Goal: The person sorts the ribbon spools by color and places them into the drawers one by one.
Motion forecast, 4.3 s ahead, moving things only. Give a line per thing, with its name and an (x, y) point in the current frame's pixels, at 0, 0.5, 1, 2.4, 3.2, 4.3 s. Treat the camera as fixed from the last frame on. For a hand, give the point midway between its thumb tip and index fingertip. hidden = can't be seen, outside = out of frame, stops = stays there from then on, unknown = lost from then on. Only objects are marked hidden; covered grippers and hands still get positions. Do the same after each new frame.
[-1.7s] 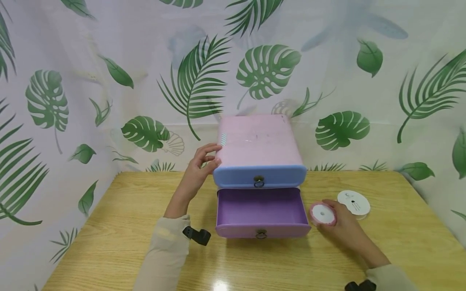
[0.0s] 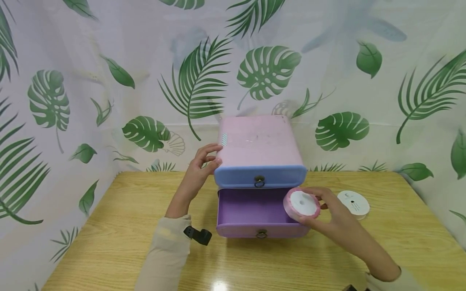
pink ribbon spool: (301, 205) (291, 204) (278, 215) (278, 215) (278, 215) (276, 210)
right hand: (302, 199) (291, 199) (289, 203) (276, 237) (271, 236) (262, 225)

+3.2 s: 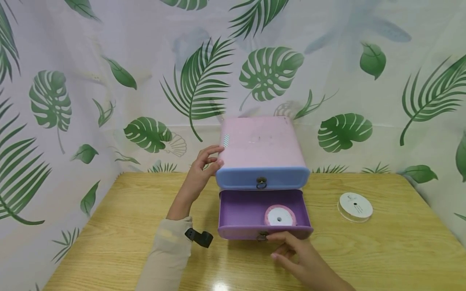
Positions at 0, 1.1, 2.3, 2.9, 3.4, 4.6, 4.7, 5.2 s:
pink ribbon spool: (280, 217) (279, 212) (278, 198) hidden hidden hidden hidden hidden
purple drawer with ring pull: (264, 222) (263, 219) (263, 208) (262, 201) stops
right hand: (273, 239) (264, 227) (264, 212) (264, 204) (263, 201) stops

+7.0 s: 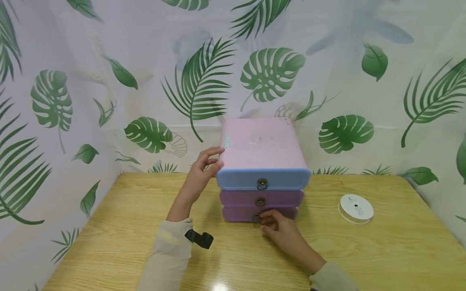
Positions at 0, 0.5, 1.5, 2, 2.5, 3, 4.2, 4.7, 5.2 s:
purple drawer with ring pull: (259, 214) (259, 214) (260, 215) (260, 216) (260, 218) (260, 220) (261, 230) (262, 236) (263, 241)
right hand: (265, 215) (264, 215) (261, 215) (262, 218) (262, 220) (263, 222) (263, 240) (264, 250) (265, 258)

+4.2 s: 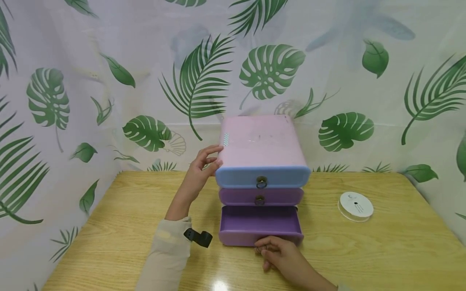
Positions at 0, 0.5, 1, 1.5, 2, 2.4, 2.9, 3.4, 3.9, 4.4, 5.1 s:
purple drawer with ring pull: (261, 229) (262, 235) (263, 239) stops
right hand: (263, 239) (263, 248) (264, 257) (264, 260) (272, 261) (288, 248) (318, 219) (344, 199) (353, 193) (355, 195) (349, 197)

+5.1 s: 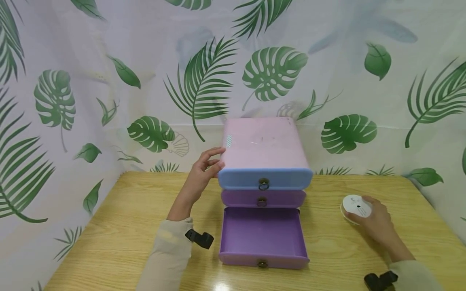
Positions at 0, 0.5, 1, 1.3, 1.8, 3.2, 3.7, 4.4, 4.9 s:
white ribbon spool: (356, 209) (352, 211) (336, 218) (317, 224) (290, 230) (268, 233) (269, 240) stops
right hand: (352, 199) (347, 202) (331, 209) (314, 214) (287, 221) (268, 227) (272, 225) (290, 260) (284, 273)

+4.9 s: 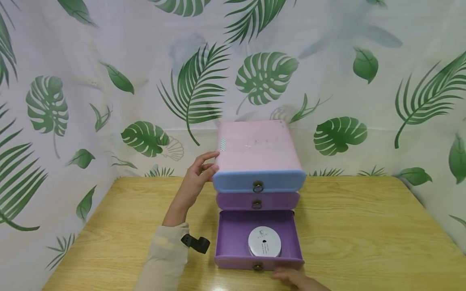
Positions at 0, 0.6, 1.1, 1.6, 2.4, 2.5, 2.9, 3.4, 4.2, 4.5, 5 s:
white ribbon spool: (264, 242) (264, 242) (264, 242) (264, 242) (263, 242) (263, 242) (264, 237) (263, 227) (262, 218) (262, 214) hidden
purple drawer with ring pull: (258, 243) (258, 243) (258, 243) (258, 243) (257, 243) (257, 243) (258, 240) (257, 235) (257, 228) (257, 224) (257, 219)
right hand: (279, 275) (276, 270) (272, 269) (265, 268) (259, 261) (258, 261) (258, 255) (258, 241) (258, 230) (259, 225) (261, 219)

